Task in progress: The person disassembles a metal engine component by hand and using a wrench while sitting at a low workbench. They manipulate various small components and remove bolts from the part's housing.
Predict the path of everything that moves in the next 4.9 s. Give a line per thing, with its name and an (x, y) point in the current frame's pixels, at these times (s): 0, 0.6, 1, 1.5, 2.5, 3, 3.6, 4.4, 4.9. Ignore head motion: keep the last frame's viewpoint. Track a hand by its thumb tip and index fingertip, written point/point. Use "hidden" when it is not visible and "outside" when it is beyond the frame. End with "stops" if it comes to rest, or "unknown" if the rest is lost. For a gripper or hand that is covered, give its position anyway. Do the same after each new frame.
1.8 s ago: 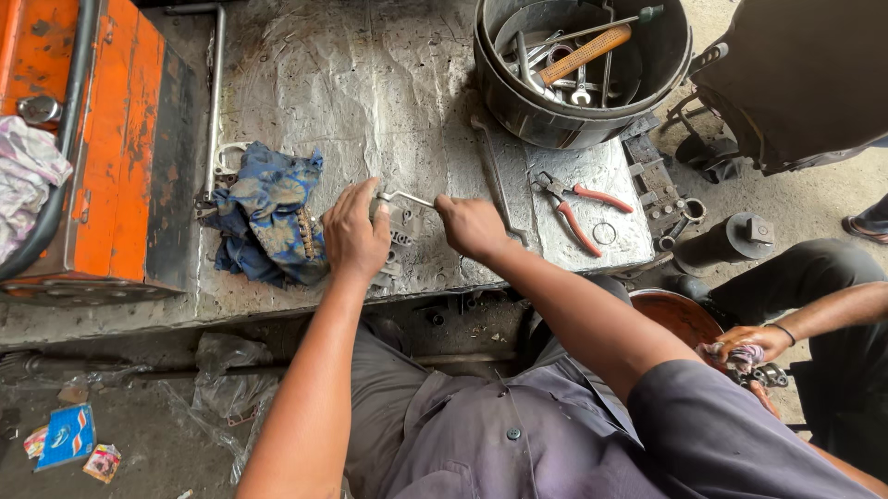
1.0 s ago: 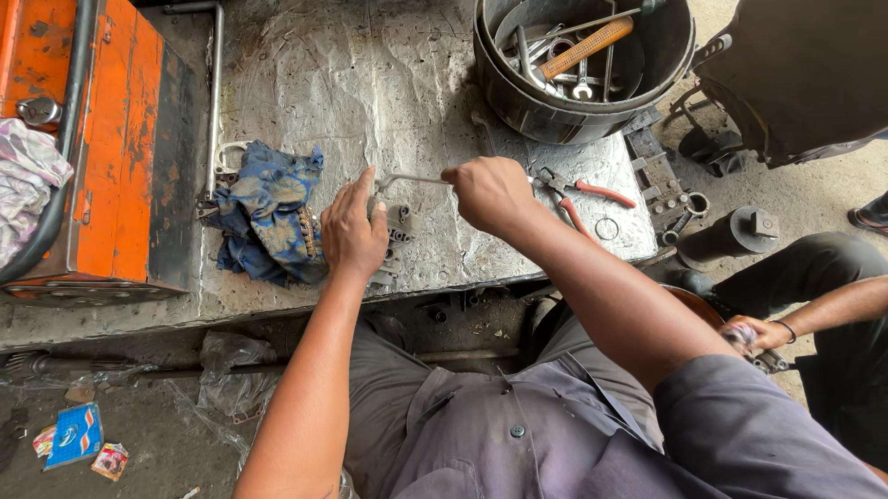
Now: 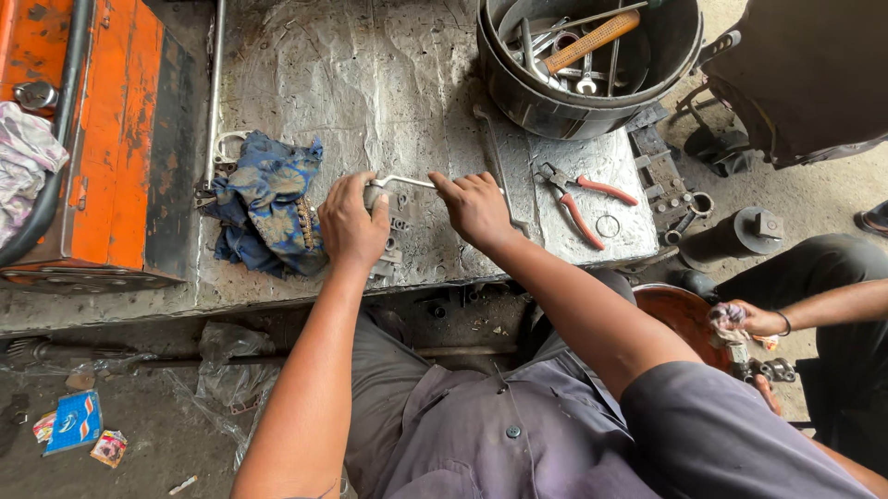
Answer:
small metal fastener: hidden hidden hidden (401, 217) (550, 213) (613, 211) (605, 219) stops
right hand: (447, 188)/(434, 170) (397, 226)/(404, 217) (398, 230)/(410, 218) (400, 223)/(407, 217) (578, 213)/(576, 207) (616, 213)/(615, 204) (428, 188)/(403, 166) (420, 180)/(403, 173) (416, 190)/(418, 185)

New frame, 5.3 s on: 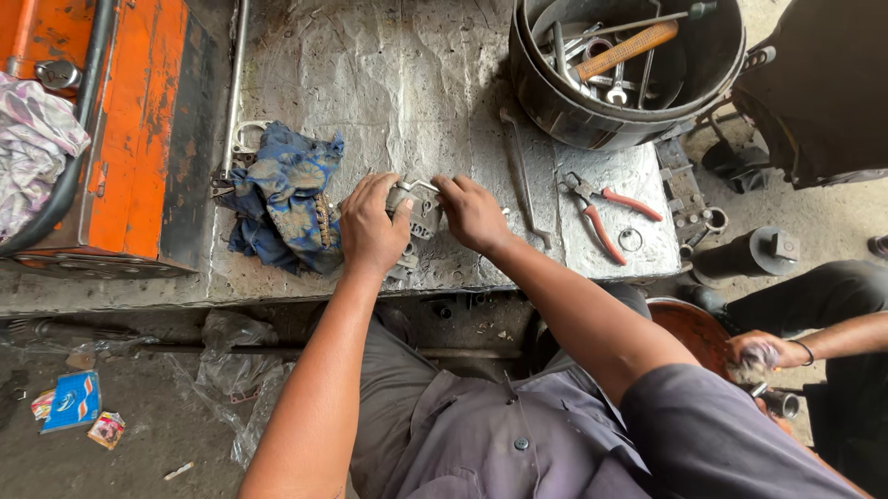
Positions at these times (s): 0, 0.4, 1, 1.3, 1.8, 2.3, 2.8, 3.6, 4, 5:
offset ring wrench: (447, 197) (452, 197) (465, 209) (494, 244) (480, 243) (475, 241) (477, 227) stops
grey metal engine housing: (415, 218) (416, 221) (416, 223) (420, 228) (428, 233) (427, 236) (422, 231) (417, 215) (419, 222) (394, 254)
wooden-handled hammer: (617, 54) (617, 54) (617, 54) (617, 54) (617, 54) (617, 54) (617, 54) (617, 54) (632, 56) (639, 69)
left hand: (408, 202)/(394, 176) (403, 214)/(394, 173) (428, 217)/(382, 172) (438, 229)/(409, 172) (439, 239)/(420, 184) (440, 241)/(421, 188) (435, 232)/(416, 183) (423, 223)/(410, 173) (420, 232)/(407, 177) (385, 271)/(370, 217)
right hand: (439, 196)/(433, 178) (451, 202)/(441, 187) (470, 219)/(455, 192) (487, 243)/(459, 210) (467, 247)/(463, 218) (466, 239)/(465, 215) (511, 200)/(522, 166) (598, 157)/(614, 136) (644, 64)/(641, 64) (603, 45)/(606, 45)

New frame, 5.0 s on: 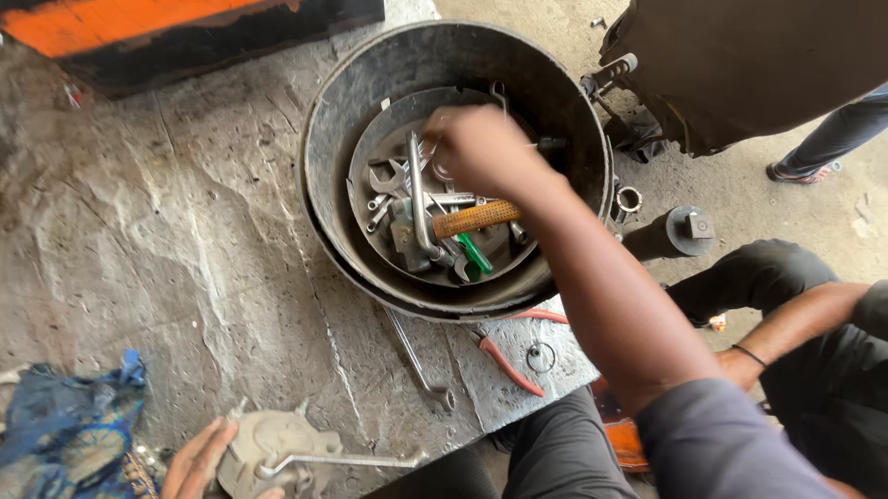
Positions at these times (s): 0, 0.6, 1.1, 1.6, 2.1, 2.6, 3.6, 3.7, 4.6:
grey metal engine housing: (277, 455) (273, 476) (278, 465) (277, 465) (278, 465) stops
wooden-handled hammer: (469, 220) (469, 220) (483, 203) (499, 154) (491, 170) stops
L-shaped socket wrench: (418, 201) (418, 201) (418, 201) (426, 150) (462, 153) (462, 158) (459, 170) stops
left hand: (273, 485)/(227, 429) outside/(223, 441) (278, 478)/(233, 421) (278, 471)/(236, 414) (277, 472)/(231, 418) (281, 466)/(236, 413) (296, 450)/(249, 406) stops
right hand: (425, 153)/(429, 143) (481, 85)/(497, 108) (442, 265)/(445, 232) (439, 185)/(447, 159) (477, 97)/(474, 101) (422, 190)/(423, 194) (455, 231)/(476, 231) (453, 235)/(474, 228) (458, 218)/(471, 223)

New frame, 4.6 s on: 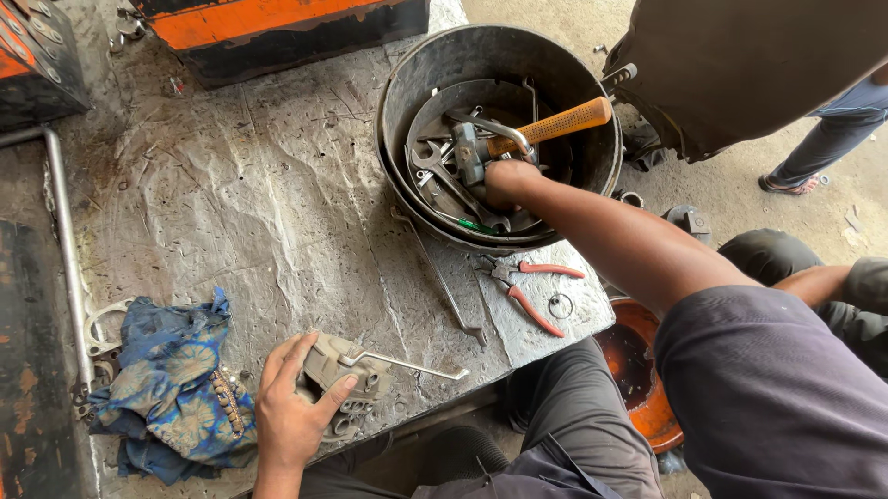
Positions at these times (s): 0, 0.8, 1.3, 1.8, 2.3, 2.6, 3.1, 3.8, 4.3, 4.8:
offset ring wrench: (407, 365) (407, 365) (407, 365) (407, 365) (382, 331) (390, 337) stops
silver open-end wrench: hidden hidden (454, 253) (377, 424) (257, 412) (268, 404) (269, 379) (266, 352) (249, 359) (268, 427)
left hand: (350, 379)/(311, 336) (350, 369)/(310, 330) (359, 360)/(303, 327) (363, 436)/(358, 432) (274, 398)/(288, 391) (289, 389)/(298, 385) (280, 372)/(290, 367) (277, 341)/(287, 339) (260, 346)/(266, 340) (283, 415)/(269, 379)
right hand: (491, 196)/(503, 202) (495, 190)/(507, 191) (499, 282)/(500, 282) (397, 437)/(393, 407) (402, 340)/(365, 305) (413, 344)/(369, 310) (413, 349)/(374, 311) stops

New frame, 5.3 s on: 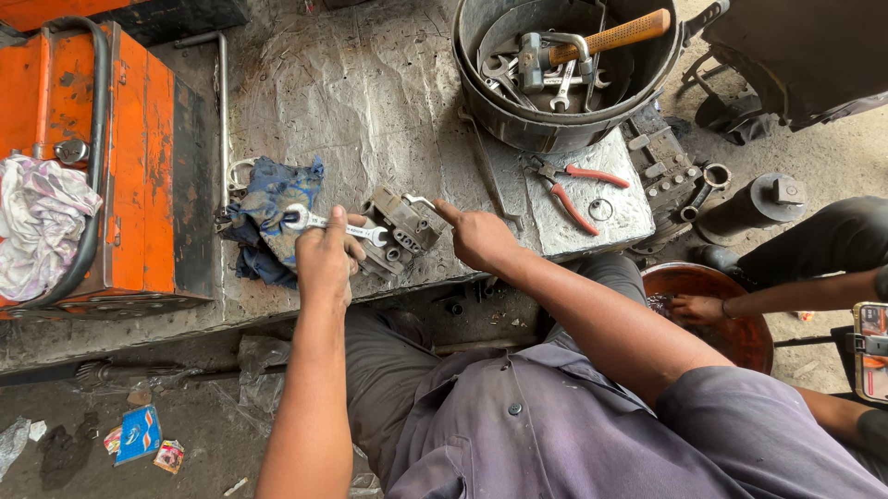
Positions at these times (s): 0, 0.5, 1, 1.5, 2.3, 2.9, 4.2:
silver open-end wrench: (336, 226) (340, 221) (364, 227) (353, 206) (357, 196) stops
left hand: (337, 210)/(363, 225) (349, 199)/(363, 214) (388, 206)/(385, 220) (366, 189)/(373, 208) (358, 175)/(365, 193) (352, 180)/(357, 202) (358, 185)/(363, 205)
right hand: (466, 232)/(438, 196) (466, 233)/(438, 196) (465, 230)/(438, 194) (464, 231)/(439, 195) (465, 235)/(439, 200) (468, 229)/(441, 197) (442, 231)/(439, 211)

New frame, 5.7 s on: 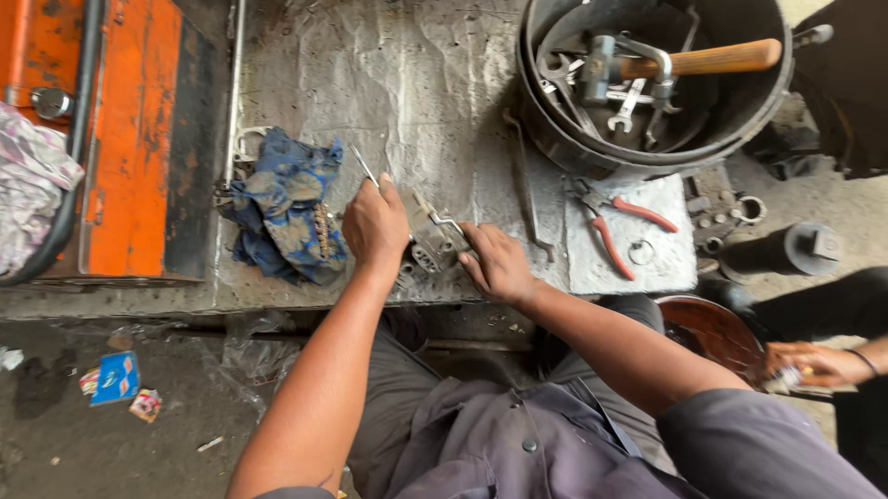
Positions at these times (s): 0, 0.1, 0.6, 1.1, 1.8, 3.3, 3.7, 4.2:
offset ring wrench: (473, 244) (473, 244) (480, 240) (476, 248) (491, 263) (489, 251) (475, 242) (503, 248)
right hand: (462, 256)/(462, 227) (466, 251)/(465, 225) (489, 249)/(479, 232) (464, 253)/(465, 227) (477, 252)/(483, 247) (474, 246)/(469, 231) (462, 243)/(462, 218) (484, 236)/(481, 224)

